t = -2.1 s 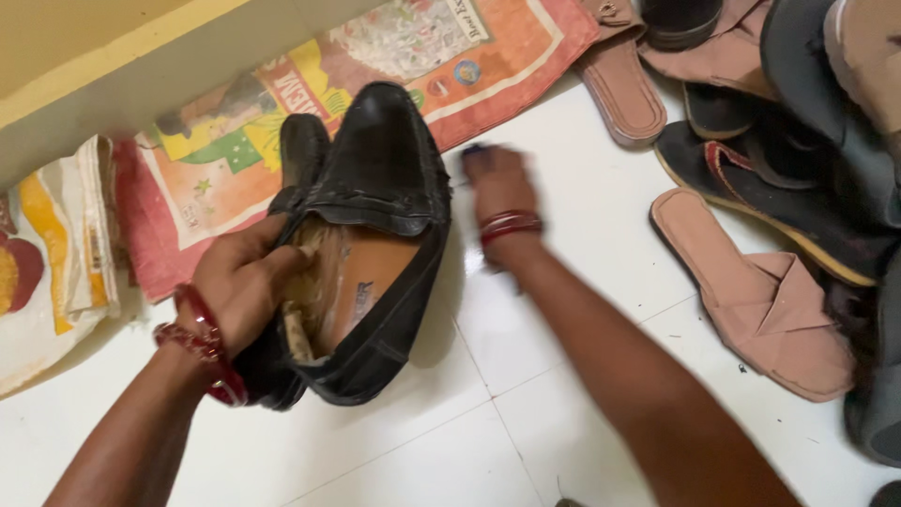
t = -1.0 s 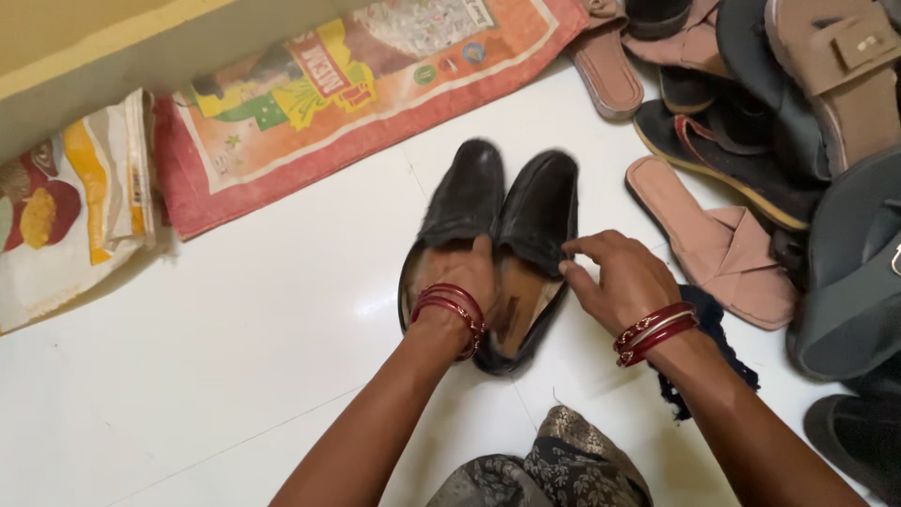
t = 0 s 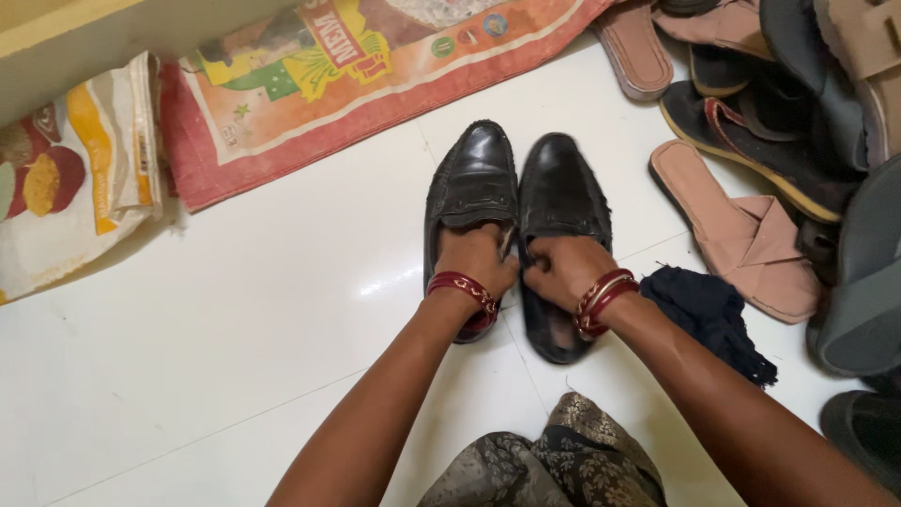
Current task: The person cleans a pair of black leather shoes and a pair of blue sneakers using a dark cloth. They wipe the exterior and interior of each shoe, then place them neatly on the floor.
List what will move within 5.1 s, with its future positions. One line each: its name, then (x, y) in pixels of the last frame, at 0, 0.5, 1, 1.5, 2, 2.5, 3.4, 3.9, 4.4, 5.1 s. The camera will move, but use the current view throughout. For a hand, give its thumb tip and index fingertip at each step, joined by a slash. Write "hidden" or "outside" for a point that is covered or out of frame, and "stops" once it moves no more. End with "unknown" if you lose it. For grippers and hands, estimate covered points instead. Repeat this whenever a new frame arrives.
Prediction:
black leather loafer (left shoe): (470, 218) (460, 211) (462, 240) (470, 217) (457, 235) (489, 223) (488, 243) (433, 213) (111, 195) outside
black leather loafer (right shoe): (563, 232) (587, 187) (602, 215) (558, 199) (559, 207) (546, 188) (553, 207) (515, 176) (212, 124) outside
left hand: (513, 257)/(496, 241) (458, 202)/(460, 186) (420, 227)/(456, 217) (513, 241)/(505, 233) (497, 280)/(473, 276) (468, 240)/(473, 223) (419, 222)/(427, 212) (250, 214)/(260, 198) outside outside
right hand: (533, 272)/(537, 259) (600, 204)/(601, 190) (653, 206)/(626, 205) (552, 234)/(564, 223) (503, 244)/(533, 238) (525, 221)/(543, 215) (522, 246)/(541, 236) (468, 168)/(495, 146) (113, 108)/(169, 80) outside

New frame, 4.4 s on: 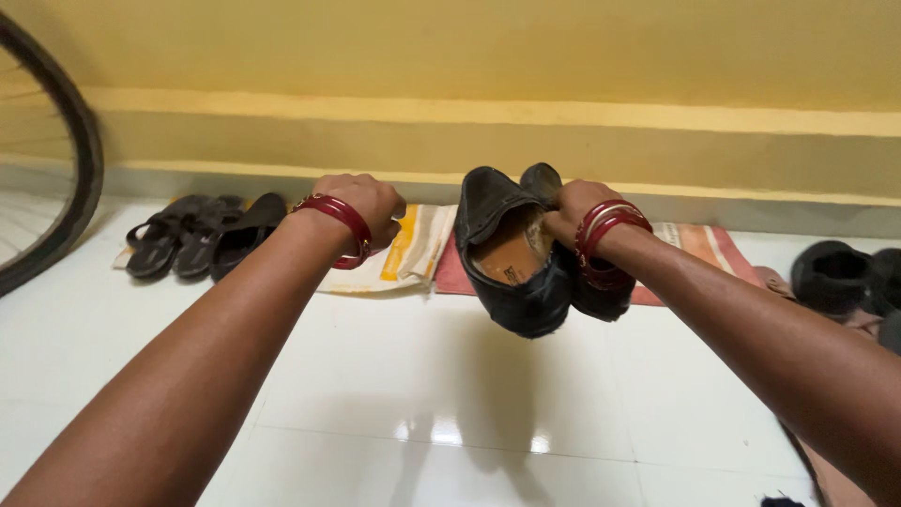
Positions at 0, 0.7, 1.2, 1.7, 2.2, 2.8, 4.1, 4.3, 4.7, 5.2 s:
black leather loafer (left shoe): (510, 251) (324, 251) (221, 238) (159, 195) (107, 193) (104, 214) (109, 198) (112, 197) (117, 195) (108, 200)
black leather loafer (right shoe): (574, 242) (369, 229) (263, 215) (186, 170) (150, 180) (140, 207) (138, 198) (141, 196) (138, 194) (130, 196)
left hand: (390, 229)/(396, 216) (238, 267)/(242, 262) (167, 271)/(171, 267) (171, 258)/(164, 239) (189, 266)/(135, 211) (166, 282)/(164, 249) (165, 256)/(154, 229) (155, 259)/(161, 228) (158, 268)/(162, 234) (163, 258)/(150, 234)
right hand: (549, 223)/(562, 221) (380, 221)/(397, 220) (285, 204)/(312, 202) (227, 180)/(251, 179) (199, 189)/(221, 189) (191, 246)/(197, 217) (203, 260)/(199, 239) (203, 260)/(200, 239) (198, 263)/(197, 237) (194, 262)/(195, 233)

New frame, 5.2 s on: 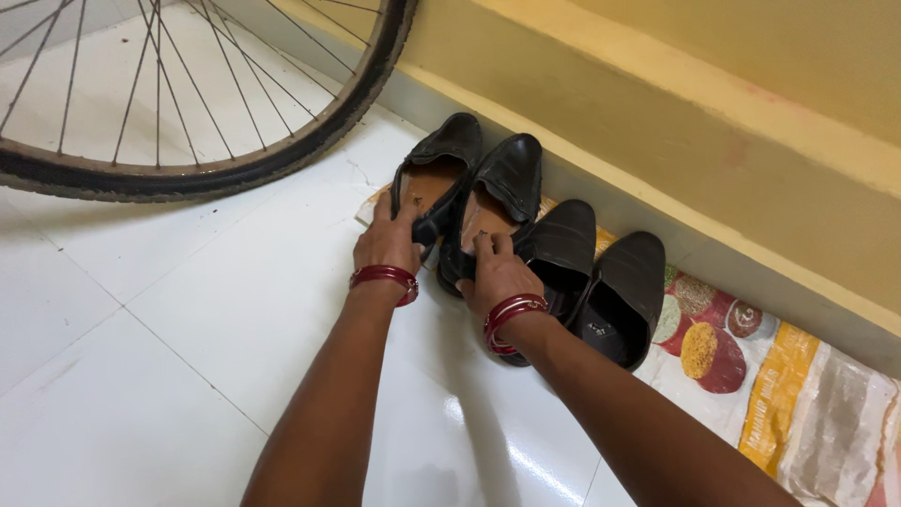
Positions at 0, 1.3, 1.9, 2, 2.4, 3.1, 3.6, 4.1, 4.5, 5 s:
black leather loafer (left shoe): (435, 177) (448, 181) (454, 181) (459, 184) (460, 234) (460, 234) (460, 234) hidden hidden hidden
black leather loafer (right shoe): (496, 207) (506, 213) (514, 214) (519, 218) (547, 247) (547, 247) (547, 247) (547, 247) hidden hidden
left hand: (418, 253)/(415, 209) (396, 254)/(395, 209) (407, 263)/(402, 206) (417, 265)/(416, 209) (498, 272)/(518, 243) (802, 371)/(827, 344) outside outside unknown
right hand: (463, 289)/(477, 242) (466, 275)/(486, 255) (484, 275)/(497, 248) (493, 267)/(506, 242) (557, 238)/(572, 231) (867, 289)/(851, 312) outside outside unknown

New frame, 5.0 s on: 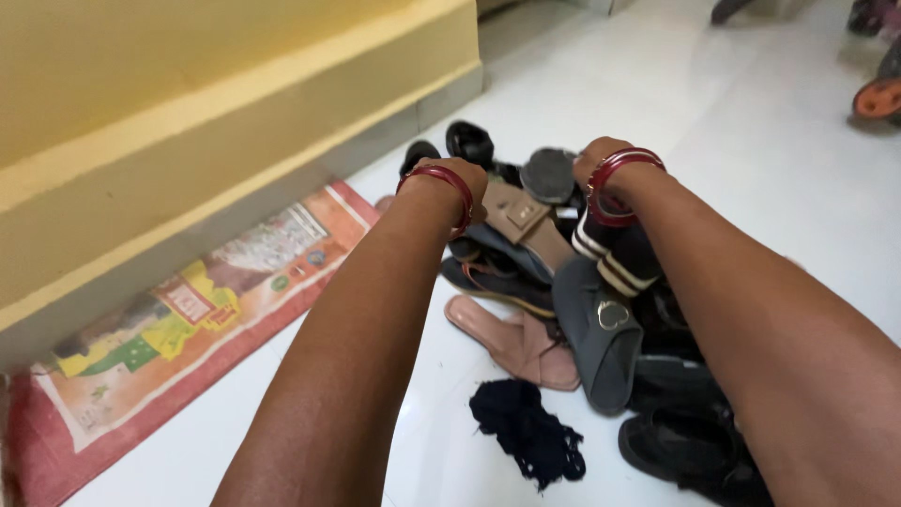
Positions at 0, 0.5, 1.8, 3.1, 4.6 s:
dark cloth: (527, 430) (527, 430) (532, 425) (637, 366) (792, 352)
navy blue sneaker (left shoe): hidden (759, 316) (759, 316) (759, 316) (816, 240)
navy blue sneaker (right shoe): hidden hidden (787, 388) (787, 388) (860, 282)
left hand: (470, 217)/(456, 209) (489, 282)/(480, 276) (511, 413)/(522, 371) (647, 325)/(638, 302) (777, 247)/(773, 236)
right hand: (578, 162)/(594, 174) (578, 228)/(581, 235) (534, 356)/(531, 350) (653, 313)/(649, 331) (807, 291)/(826, 318)

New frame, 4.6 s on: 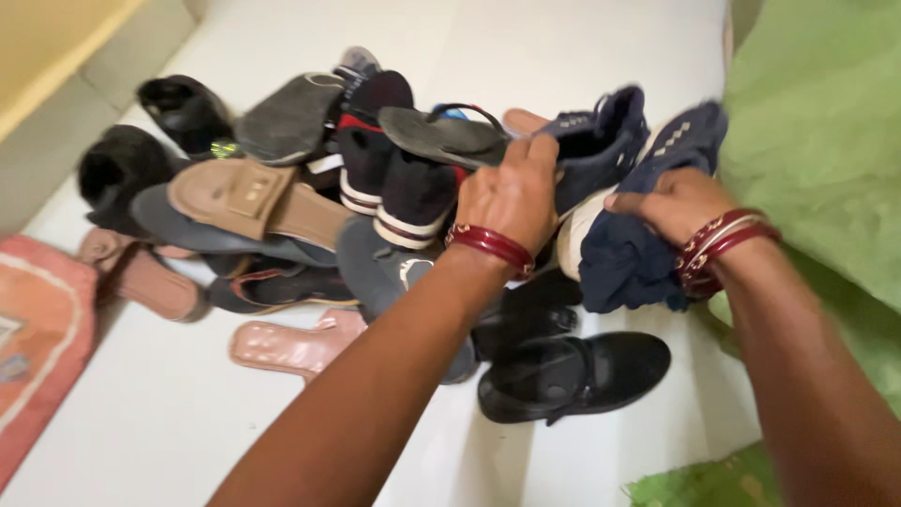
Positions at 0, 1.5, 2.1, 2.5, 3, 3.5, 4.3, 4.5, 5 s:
dark cloth: (626, 263) outside outside outside (156, 393) (101, 439) (89, 414) (95, 436) (177, 385)
navy blue sneaker (left shoe): (591, 148) outside outside outside outside outside outside outside outside
navy blue sneaker (right shoe): (662, 172) (52, 450) (115, 470) (96, 487) outside outside outside stops
left hand: (551, 173)/(542, 159) outside outside outside outside outside outside outside outside
right hand: (611, 204)/(641, 225) outside/(112, 472) outside/(177, 501) outside (75, 348)/(127, 349) (103, 455)/(89, 411) (94, 432)/(83, 403) (117, 454)/(88, 437) (182, 409)/(168, 384)

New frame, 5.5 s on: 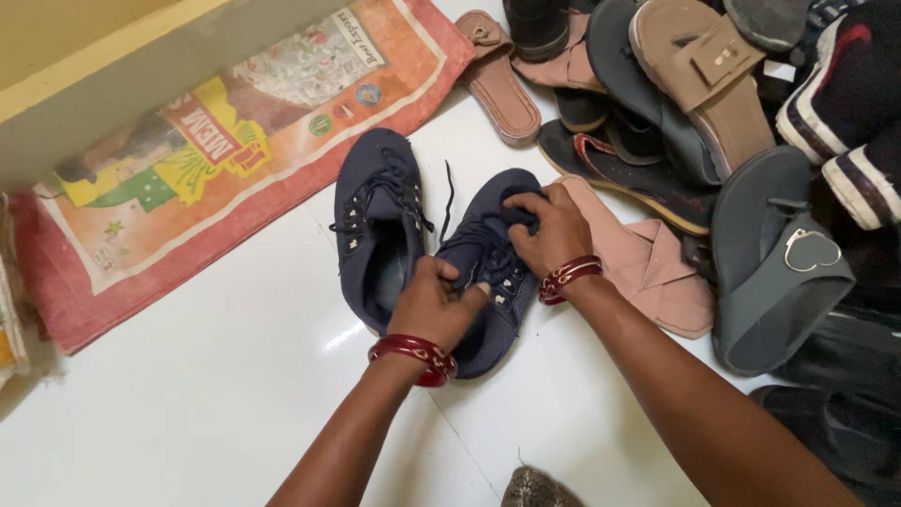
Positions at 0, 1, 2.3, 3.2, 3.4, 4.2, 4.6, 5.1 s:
dark cloth: (524, 214) (439, 212) (484, 195) (446, 209) (521, 192) (556, 200) (517, 177) (523, 209)
navy blue sneaker (right shoe): (486, 270) (480, 271) (474, 274) (474, 267) (478, 269) (484, 273) (481, 270) (466, 276)
left hand: (478, 291)/(446, 277) (441, 266)/(419, 263) (443, 271)/(420, 269) (441, 268)/(419, 267) (440, 268)/(418, 269) (444, 269)/(422, 278) (476, 263)/(463, 279) (448, 280)/(419, 275)
right hand: (513, 229)/(505, 204) (467, 240)/(440, 215) (491, 236)/(468, 207) (477, 238)/(444, 212) (531, 224)/(502, 191) (558, 218)/(538, 182) (502, 178)/(515, 146) (516, 219)/(507, 191)

